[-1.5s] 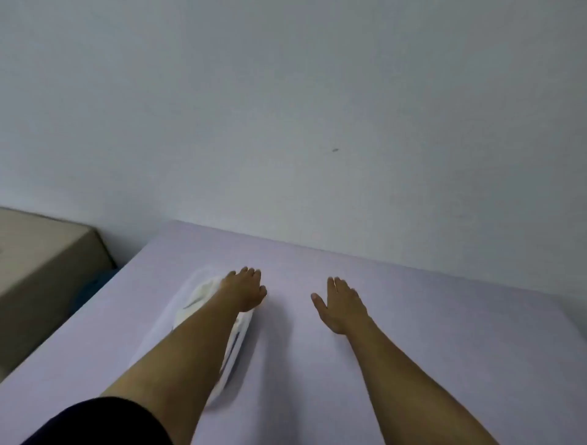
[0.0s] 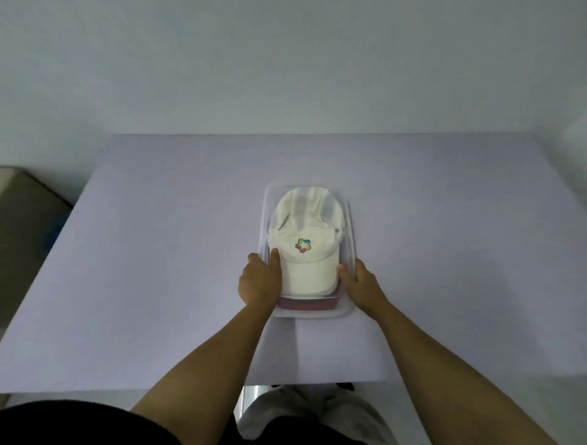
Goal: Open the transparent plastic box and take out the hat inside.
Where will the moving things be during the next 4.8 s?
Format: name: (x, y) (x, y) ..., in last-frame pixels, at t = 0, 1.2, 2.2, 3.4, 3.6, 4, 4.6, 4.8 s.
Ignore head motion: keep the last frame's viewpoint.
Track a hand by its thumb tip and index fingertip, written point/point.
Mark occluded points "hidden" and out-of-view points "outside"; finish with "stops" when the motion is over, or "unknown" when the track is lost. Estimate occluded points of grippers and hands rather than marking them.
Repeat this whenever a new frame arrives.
transparent plastic lid: (305, 246) (306, 247) (209, 246) (223, 258) stops
white cap with colorful logo: (306, 240) (306, 240) (306, 240) (307, 241) (306, 240) (305, 238) (354, 175) (388, 199)
left hand: (273, 248)/(258, 260) (276, 274)/(254, 289) (176, 262)/(161, 258) (274, 252)/(258, 234) stops
right hand: (339, 265)/(345, 263) (341, 259)/(353, 254) (336, 288)/(356, 265) (323, 298)/(305, 246) (323, 299)/(305, 246) (314, 296)/(305, 247) (387, 229)/(382, 200) (410, 249)/(402, 218)

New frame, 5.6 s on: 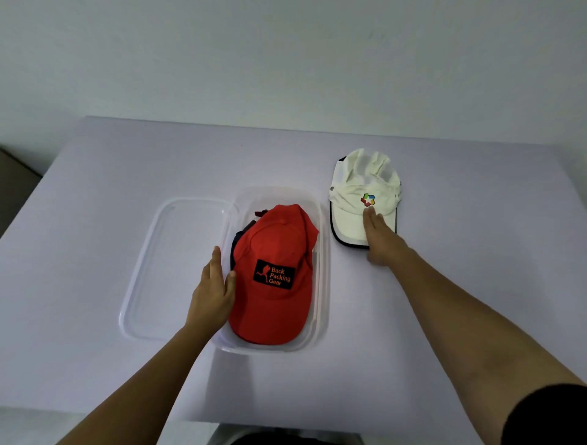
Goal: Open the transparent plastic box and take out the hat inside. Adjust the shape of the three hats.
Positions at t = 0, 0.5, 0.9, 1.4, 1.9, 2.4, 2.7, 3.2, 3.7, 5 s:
red cap with black patch: (274, 273) (272, 269) (274, 259) (276, 235) (416, 232) (451, 300) (474, 285) (480, 283) stops
dark gray cap with maroon brim: (238, 240) (238, 240) (238, 240) (238, 240) (238, 240) (238, 240) (238, 240) (238, 240) (272, 274) (323, 226)
left hand: (232, 270)/(215, 246) (228, 270)/(213, 247) (229, 268)/(216, 246) (218, 230)/(237, 232) (370, 219)/(387, 239) (434, 314)/(418, 282) (466, 310)/(444, 275) (425, 292)/(407, 262) (265, 279)/(239, 277) (294, 269)/(288, 242)
right hand: (368, 249)/(363, 208) (272, 342)/(263, 273) (279, 323)/(262, 266) (295, 291)/(287, 249) (438, 304)/(478, 271) (496, 354)/(496, 323) (524, 347)/(521, 307) (461, 328)/(473, 295) (303, 305)/(323, 268) (387, 254)/(381, 244)

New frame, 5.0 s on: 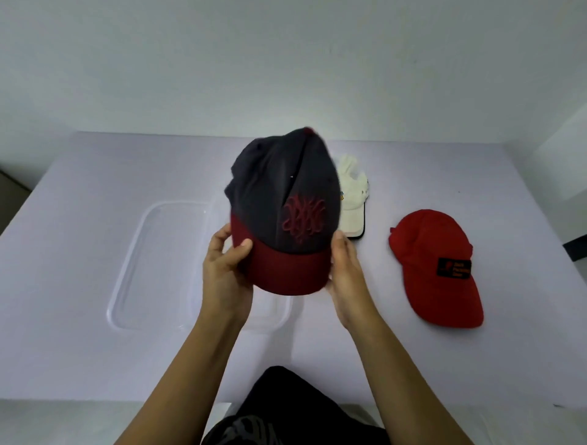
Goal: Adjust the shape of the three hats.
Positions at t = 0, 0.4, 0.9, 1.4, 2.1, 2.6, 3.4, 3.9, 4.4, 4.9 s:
dark gray cap with maroon brim: (285, 213) (358, 263) (364, 261) (365, 273) (367, 270) (374, 263) (376, 244) (379, 242) (380, 250) (383, 248)
left hand: (257, 247)/(251, 223) (324, 267)/(336, 267) (338, 280)/(355, 275) (335, 283)/(347, 276) (354, 256)/(371, 276) (340, 265)/(359, 270) (363, 273)/(379, 245) (380, 254)/(379, 236) (381, 264)/(391, 242) (370, 254)/(373, 235)
right hand: (336, 231)/(338, 228) (411, 271)/(390, 273) (395, 285)/(381, 281) (402, 298)/(387, 289) (403, 264)/(374, 272) (425, 264)/(398, 268) (426, 278)/(439, 243) (415, 265)/(416, 238) (411, 275)/(422, 234) (414, 271)/(423, 235)

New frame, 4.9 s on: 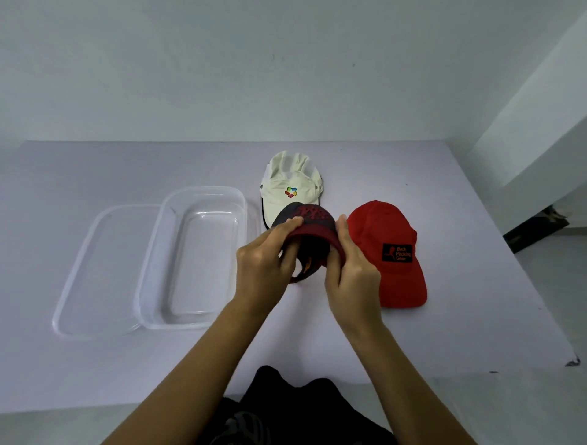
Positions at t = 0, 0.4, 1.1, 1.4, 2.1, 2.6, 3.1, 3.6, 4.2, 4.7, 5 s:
dark gray cap with maroon brim: (307, 231) (312, 214) (311, 245) (306, 262) (307, 284) (300, 285) (303, 288) (300, 289) stops
left hand: (291, 235)/(295, 218) (274, 243)/(281, 207) (289, 196)/(304, 212) (286, 216)/(301, 226) (293, 242)/(295, 254) (283, 244)/(285, 254) (282, 244)/(285, 252) (274, 249)/(277, 254) (272, 249)/(274, 256) (273, 237)/(273, 249) (272, 235)/(274, 239)
right hand: (329, 248)/(340, 216) (332, 240)/(344, 208) (354, 279)/(339, 240) (354, 288)/(352, 238) (321, 254)/(313, 253) (310, 252)/(309, 257) (318, 243)/(316, 251) (318, 246)/(317, 259) (314, 248)/(314, 261) (318, 241)/(317, 249) (316, 241)/(316, 244)

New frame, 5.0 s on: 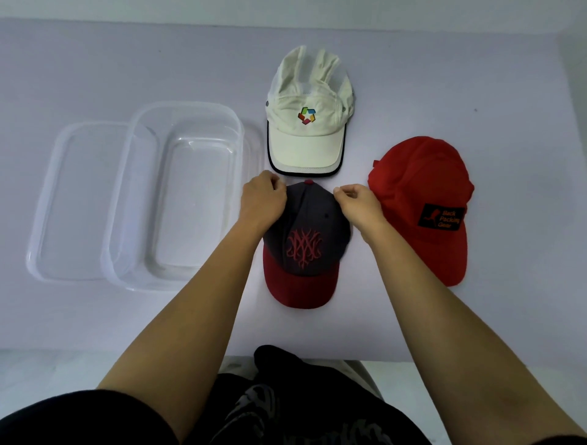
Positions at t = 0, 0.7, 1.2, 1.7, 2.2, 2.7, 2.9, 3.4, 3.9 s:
red cap with black patch: (426, 209) (426, 209) (419, 209) (445, 216) (453, 215) (459, 216) (457, 224) (455, 231) (406, 222)
left hand: (277, 178)/(279, 181) (314, 227)/(298, 188) (405, 261)/(401, 223) (421, 276)/(424, 226) (451, 278)/(440, 218) (450, 279)/(431, 217) (450, 283)/(424, 226) (414, 174)/(395, 148) (447, 160)/(451, 171)
right hand: (336, 188)/(336, 189) (379, 270)/(392, 216) (436, 278)/(461, 249) (455, 284)/(507, 239) (470, 281)/(503, 235) (502, 292)/(538, 243) (486, 287)/(531, 244) (495, 313)/(513, 271) (491, 294)/(514, 244)

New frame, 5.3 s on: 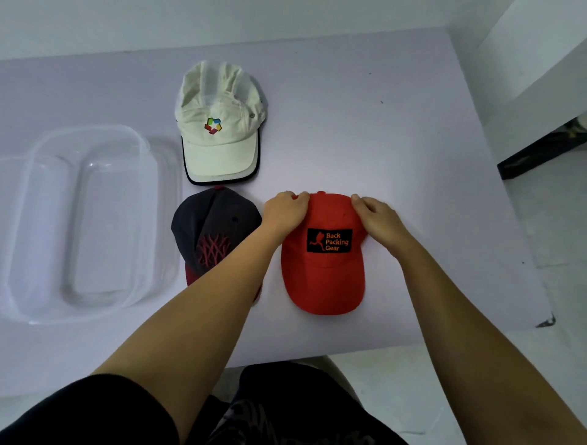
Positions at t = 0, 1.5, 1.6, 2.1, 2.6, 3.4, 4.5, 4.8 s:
white cap with colorful logo: (219, 124) (219, 124) (219, 124) (219, 124) (219, 124) (219, 124) (189, 56) (187, 68)
left hand: (302, 192)/(297, 211) (281, 192)/(287, 206) (281, 193)/(286, 208) (283, 196)/(286, 212) (279, 198)/(280, 215) (181, 151)/(192, 144) (190, 117)/(148, 68) (183, 134)/(141, 71)
right hand: (353, 193)/(355, 216) (357, 197)/(356, 209) (357, 196)/(355, 208) (361, 197)/(358, 213) (355, 196)/(349, 209) (252, 159)/(248, 139) (229, 121)/(223, 55) (228, 134)/(211, 61)

